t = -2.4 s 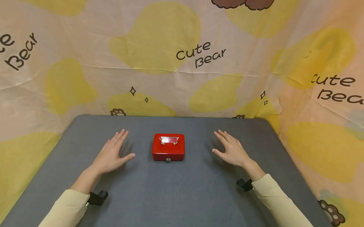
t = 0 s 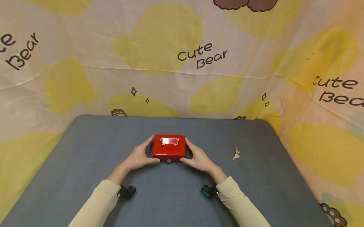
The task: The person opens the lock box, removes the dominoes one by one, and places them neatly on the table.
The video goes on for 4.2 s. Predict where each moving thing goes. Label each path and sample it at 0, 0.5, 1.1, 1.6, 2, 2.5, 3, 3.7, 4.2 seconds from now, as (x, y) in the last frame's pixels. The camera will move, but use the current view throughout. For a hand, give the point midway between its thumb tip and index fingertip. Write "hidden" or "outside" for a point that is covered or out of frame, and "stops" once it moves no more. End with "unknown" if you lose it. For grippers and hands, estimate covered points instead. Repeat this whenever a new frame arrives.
red metal lock box: (169, 148) (169, 148) (169, 149) (172, 150) (174, 149) (175, 148) stops
left hand: (154, 148) (155, 148) (156, 149) (158, 150) (160, 150) (161, 148) (162, 148) (163, 149) (165, 150)
right hand: (181, 149) (181, 150) (181, 150) (184, 151) (186, 151) (187, 150) (188, 148) (190, 147) (191, 147)

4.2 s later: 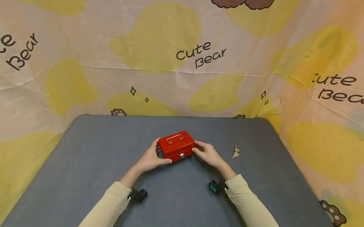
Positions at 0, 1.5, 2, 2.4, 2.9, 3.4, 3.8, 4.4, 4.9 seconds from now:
right hand: (190, 145) (193, 145) (196, 145) (208, 142) (226, 138) (233, 140) (236, 145) (236, 150) (236, 150)

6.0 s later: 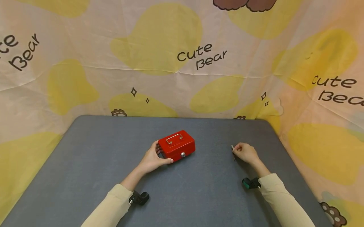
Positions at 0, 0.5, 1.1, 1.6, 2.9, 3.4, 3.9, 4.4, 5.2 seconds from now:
small silver keys on a ring: (234, 151) (231, 148) (226, 146) (222, 145) (201, 150) (192, 152) (188, 153) stops
right hand: (233, 151) (231, 147) (225, 147) (220, 147) (199, 151) (191, 155) (188, 156) stops

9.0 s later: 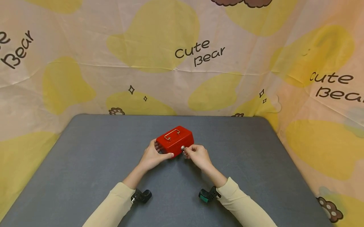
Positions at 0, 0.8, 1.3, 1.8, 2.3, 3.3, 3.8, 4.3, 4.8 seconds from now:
right hand: (183, 152) (183, 152) (183, 152) (189, 149) (193, 142) (185, 138) (185, 139) (187, 142) (189, 145)

